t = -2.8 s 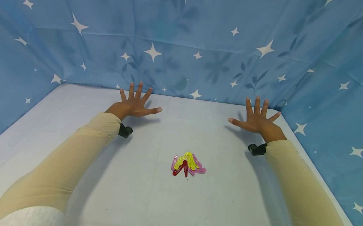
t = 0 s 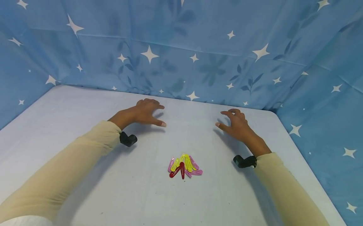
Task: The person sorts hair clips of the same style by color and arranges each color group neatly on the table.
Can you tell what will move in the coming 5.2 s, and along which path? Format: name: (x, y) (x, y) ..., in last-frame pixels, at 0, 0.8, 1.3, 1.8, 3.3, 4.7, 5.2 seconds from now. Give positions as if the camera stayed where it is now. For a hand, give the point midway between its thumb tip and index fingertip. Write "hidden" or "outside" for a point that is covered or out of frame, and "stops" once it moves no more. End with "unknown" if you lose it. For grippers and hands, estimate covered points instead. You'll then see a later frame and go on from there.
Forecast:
yellow snap hair clip: (181, 160) (181, 160) (181, 160) (181, 160) (182, 161) (179, 144) (178, 140)
yellow snap hair clip: (187, 160) (187, 160) (187, 160) (187, 160) (189, 162) (194, 151) (197, 145)
left hand: (167, 117) (173, 120) (182, 129) (184, 140) (186, 163) (184, 145) (183, 140)
right hand: (223, 118) (205, 130) (197, 136) (192, 149) (190, 161) (195, 147) (198, 141)

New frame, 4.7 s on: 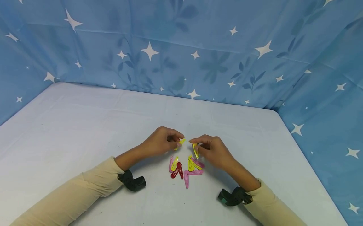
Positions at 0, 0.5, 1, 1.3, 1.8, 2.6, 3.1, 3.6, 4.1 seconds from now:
yellow snap hair clip: (180, 143) (178, 138) (178, 123) (179, 121) (181, 117) stops
yellow snap hair clip: (195, 150) (198, 144) (202, 134) (201, 129) (199, 124) (194, 119) (191, 118) stops
left hand: (185, 144) (184, 139) (182, 123) (183, 119) (186, 114) (185, 114) (185, 113) (185, 117) (186, 118)
right hand: (196, 146) (199, 140) (204, 130) (204, 125) (202, 119) (197, 115) (194, 115) stops

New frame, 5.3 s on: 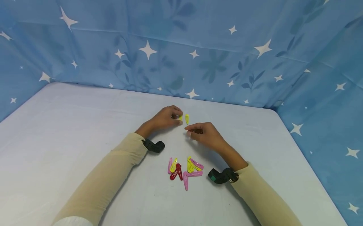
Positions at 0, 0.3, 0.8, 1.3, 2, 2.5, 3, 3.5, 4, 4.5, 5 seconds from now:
yellow snap hair clip: (195, 165) (195, 165) (195, 165) (195, 165) (194, 164) (194, 159) (196, 153) (196, 151) (197, 146) (201, 139) (198, 132)
pink snap hair clip: (198, 164) (198, 164) (198, 164) hidden hidden hidden (202, 158) (199, 157) stops
right hand: (190, 132) (189, 141) (190, 156) (191, 161) (192, 162) (193, 156) (196, 150) (196, 146) (198, 142) (202, 135) (199, 126)

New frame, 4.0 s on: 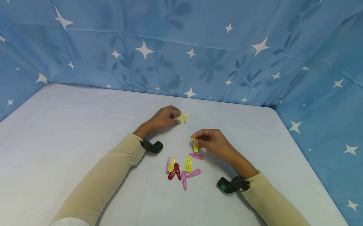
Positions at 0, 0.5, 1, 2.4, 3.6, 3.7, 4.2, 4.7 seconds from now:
yellow snap hair clip: (195, 145) (199, 139) (196, 131) (190, 119) stops
right hand: (196, 142) (200, 134) (197, 126) (193, 115) (196, 118) (195, 119) (192, 129) (189, 148)

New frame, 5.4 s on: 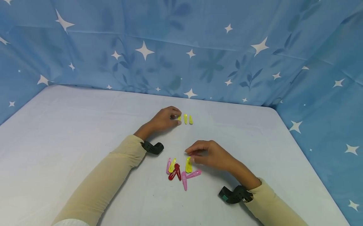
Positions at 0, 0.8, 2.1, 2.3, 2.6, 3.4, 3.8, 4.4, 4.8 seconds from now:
yellow snap hair clip: (189, 165) (189, 165) (190, 158) (191, 156) (192, 154) (196, 144) (198, 136) (200, 127) (199, 120)
right hand: (191, 157) (187, 162) (191, 155) (191, 153) (192, 151) (197, 140) (200, 132) (202, 123) (202, 116)

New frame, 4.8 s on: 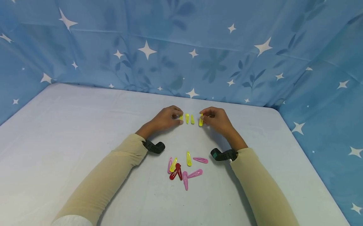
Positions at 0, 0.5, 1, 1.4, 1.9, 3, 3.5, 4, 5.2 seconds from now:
right hand: (204, 116) (201, 116) (200, 117) (200, 117) (202, 114) (198, 125) (194, 141) (190, 154) (189, 158)

